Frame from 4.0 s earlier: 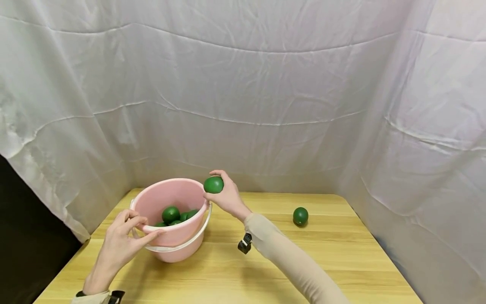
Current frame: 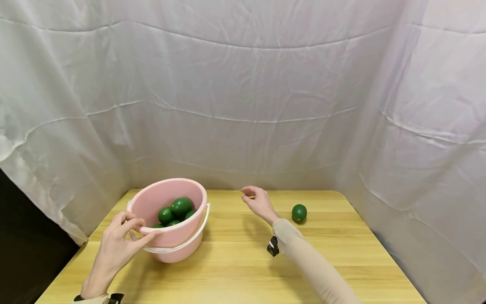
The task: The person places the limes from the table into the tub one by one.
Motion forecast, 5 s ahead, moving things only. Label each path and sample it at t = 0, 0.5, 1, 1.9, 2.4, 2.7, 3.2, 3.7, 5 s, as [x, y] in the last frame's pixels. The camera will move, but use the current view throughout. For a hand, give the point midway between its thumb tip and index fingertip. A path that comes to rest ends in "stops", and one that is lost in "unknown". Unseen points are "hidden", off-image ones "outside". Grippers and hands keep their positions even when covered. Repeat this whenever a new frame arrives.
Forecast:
green lime: [299, 213] [299, 213] [299, 213] [298, 210] [298, 206] [296, 202] [281, 194] [259, 189] [215, 177]
right hand: [243, 193] [262, 197] [278, 202] [297, 209] [296, 204] [291, 200] [275, 193] [253, 188] [208, 178]

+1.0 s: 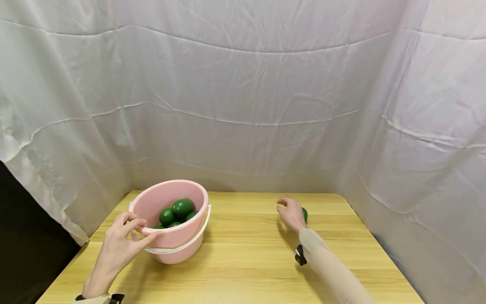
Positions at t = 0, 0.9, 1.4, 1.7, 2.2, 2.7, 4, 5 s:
green lime: [304, 215] [298, 212] [299, 208] [296, 204] [282, 196] [260, 190] [217, 178] [182, 189]
right hand: [278, 204] [297, 211] [296, 206] [292, 202] [276, 195] [253, 190] [209, 179] [177, 192]

